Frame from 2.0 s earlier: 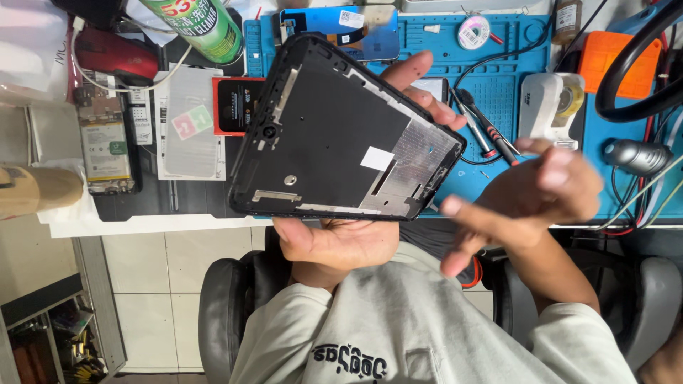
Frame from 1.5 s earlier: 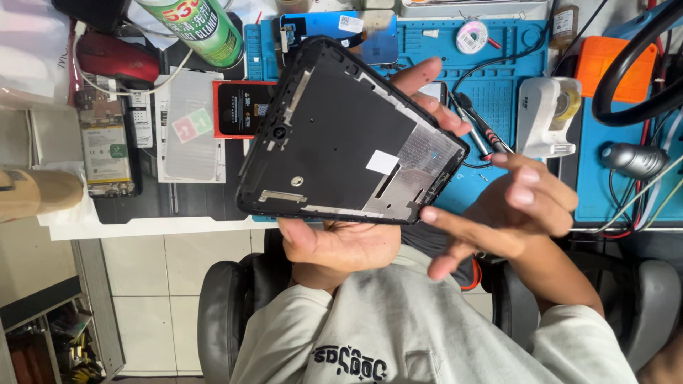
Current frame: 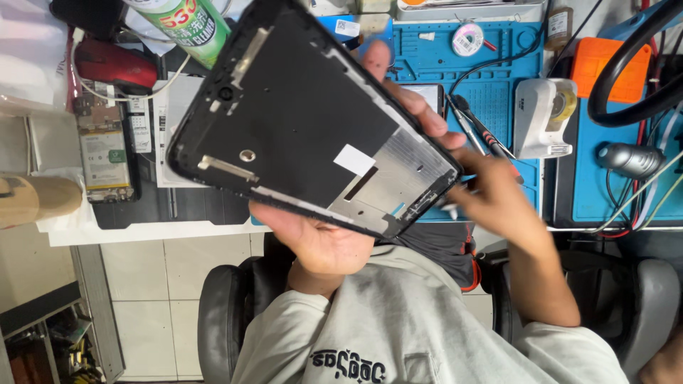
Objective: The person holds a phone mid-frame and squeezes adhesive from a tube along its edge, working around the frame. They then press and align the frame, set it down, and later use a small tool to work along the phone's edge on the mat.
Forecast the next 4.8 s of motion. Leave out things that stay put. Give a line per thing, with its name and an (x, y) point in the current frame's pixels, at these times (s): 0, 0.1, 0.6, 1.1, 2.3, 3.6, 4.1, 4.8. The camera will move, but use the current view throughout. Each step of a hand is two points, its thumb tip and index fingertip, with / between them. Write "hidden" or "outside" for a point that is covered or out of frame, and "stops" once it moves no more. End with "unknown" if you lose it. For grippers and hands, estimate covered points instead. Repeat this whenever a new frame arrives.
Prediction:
black phone mid-frame: (318, 128) (326, 130) (360, 143) (382, 150) (388, 151) (393, 149) (387, 156) (389, 149)
black adhesive tube: (448, 198) (551, 118) (575, 184) (566, 205) (564, 203) (563, 203) (562, 207) (560, 202)
left hand: (226, 210)/(352, 62) (226, 213)/(364, 72) (282, 228)/(397, 69) (301, 239)/(404, 72) (313, 231)/(414, 80) (320, 232)/(409, 82) (318, 234)/(411, 86) (317, 231)/(395, 87)
right hand: (450, 183)/(449, 165) (510, 152)/(492, 151) (511, 185)/(514, 160) (483, 178)/(498, 171) (488, 167)/(500, 171) (497, 164)/(513, 168) (501, 164)/(515, 166) (502, 158)/(517, 166)

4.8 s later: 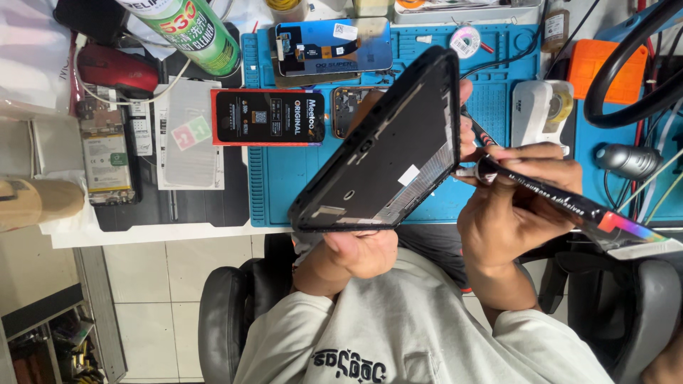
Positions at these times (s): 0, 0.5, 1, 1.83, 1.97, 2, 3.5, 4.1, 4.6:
black phone mid-frame: (385, 151) (381, 156) (385, 142) (381, 112) (382, 112) (383, 112) (352, 125) (344, 132) (344, 140)
black adhesive tube: (560, 205) (561, 212) (564, 208) (551, 192) (550, 193) (550, 190) hidden hidden hidden
left hand: (312, 235)/(391, 89) (308, 235)/(401, 92) (318, 226)/(421, 96) (322, 170)/(406, 85) (328, 169)/(406, 86) (329, 169)/(405, 86) (267, 150)/(378, 90) (257, 179)/(366, 89) (263, 197)/(373, 93)
right hand: (501, 161)/(517, 168) (504, 165)/(522, 167) (508, 156)/(524, 159) (493, 149)/(506, 154) (494, 147)/(507, 153) (495, 147)/(507, 152) (431, 232)/(453, 196) (415, 265)/(436, 218) (427, 258)/(444, 213)

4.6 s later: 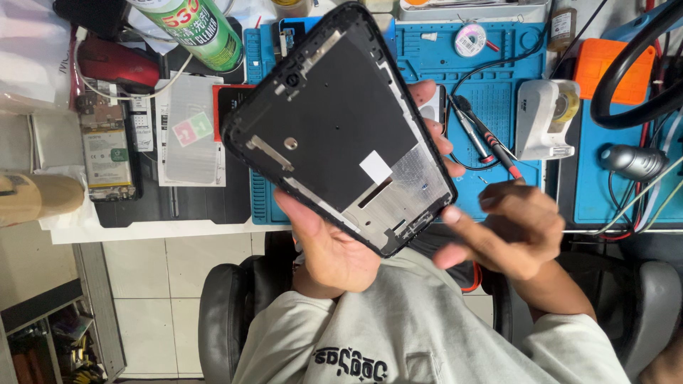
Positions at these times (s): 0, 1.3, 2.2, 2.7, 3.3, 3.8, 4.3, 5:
black phone mid-frame: (350, 137) (376, 140) (380, 133) (382, 128) (387, 125) (393, 130) (414, 139) (431, 149)
left hand: (266, 196)/(380, 88) (293, 197)/(411, 94) (294, 183)/(416, 97) (298, 154)/(421, 94) (304, 142)/(416, 90) (312, 159)/(423, 99) (331, 137)/(451, 103) (363, 175)/(467, 129)
right hand: (431, 259)/(449, 213) (446, 286)/(452, 221) (435, 301)/(452, 261) (467, 278)/(487, 234) (508, 183)/(533, 190) (461, 191)/(470, 186) (529, 159)/(511, 176) (491, 163)/(495, 162)

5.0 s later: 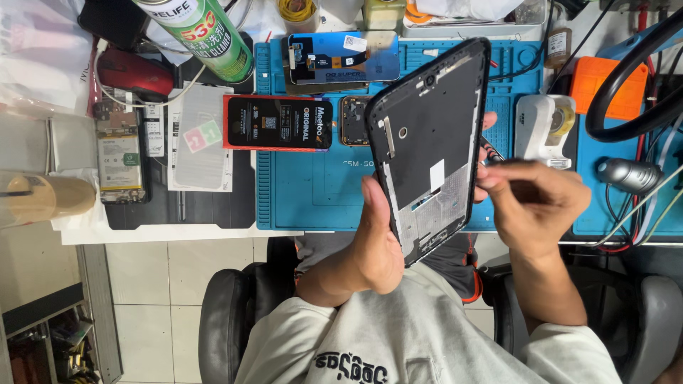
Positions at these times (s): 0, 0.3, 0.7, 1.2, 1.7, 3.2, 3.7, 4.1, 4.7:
black phone mid-frame: (427, 155) (453, 165) (468, 184) (471, 186) (356, 171) (350, 200) stops
black adhesive tube: hidden hidden hidden hidden (420, 191) (420, 191) (426, 190) (450, 203) (449, 210)
small white tube cap: (430, 52) (430, 52) (430, 52) (430, 52) (430, 52) (440, 115) (465, 226) (493, 236) (500, 247)
left hand: (361, 176)/(461, 136) (361, 146)/(486, 142) (340, 147)/(494, 163) (349, 152)/(480, 178) (358, 202)/(354, 135) (395, 239)/(405, 193) (436, 222)/(454, 213) (463, 231)/(482, 219) (469, 243)/(486, 229)
right hand: (487, 171)/(491, 171) (488, 198)/(503, 206) (497, 205)/(494, 205) (486, 210)/(492, 195) (554, 192)/(578, 188) (442, 128)/(459, 121) (461, 228)/(470, 221) (488, 236)/(495, 229) (490, 246)/(500, 243)

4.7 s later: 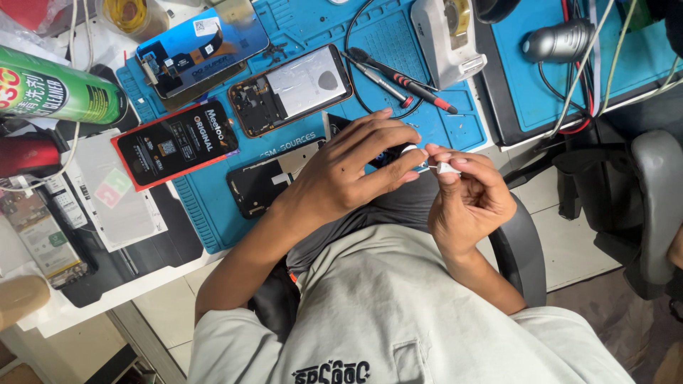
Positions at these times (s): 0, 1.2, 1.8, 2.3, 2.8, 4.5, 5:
black phone mid-frame: (280, 176) (280, 176) (280, 176) (280, 176) (280, 176) (305, 155) (292, 146)
black adhesive tube: (376, 149) (371, 126) (344, 36) outside hidden outside outside
small white tube cap: (447, 169) (437, 138) outside hidden hidden (298, 16) (298, 16)
left hand: (413, 177)/(420, 154) (421, 143)/(429, 88) outside outside (315, 73)/(282, 40) (229, 127)/(268, 74) (214, 116)/(253, 59)
right hand: (444, 169)/(454, 162) (436, 136)/(447, 124) (444, 96)/(447, 81) (455, 113)/(461, 89) (456, 120)/(455, 124) (425, 99)/(425, 86) outside

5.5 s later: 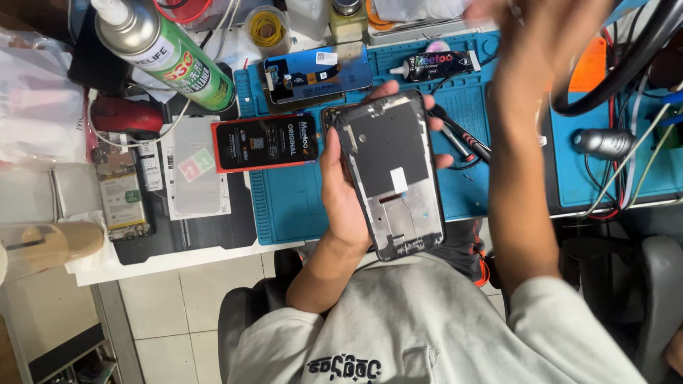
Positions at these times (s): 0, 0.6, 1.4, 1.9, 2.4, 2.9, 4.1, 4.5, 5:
black phone mid-frame: (393, 176) (440, 191) (443, 191) (440, 190) stops
silver craft knife: hidden (572, 209) (561, 203) (555, 202) (557, 210) (550, 212) (543, 208) (550, 213) (553, 213)
left hand: (330, 126)/(395, 95) (453, 192)/(455, 113) (450, 200)/(457, 118) (448, 199)/(458, 118) (446, 200)/(456, 121) (444, 204)/(450, 126) (437, 202)/(450, 121) stops

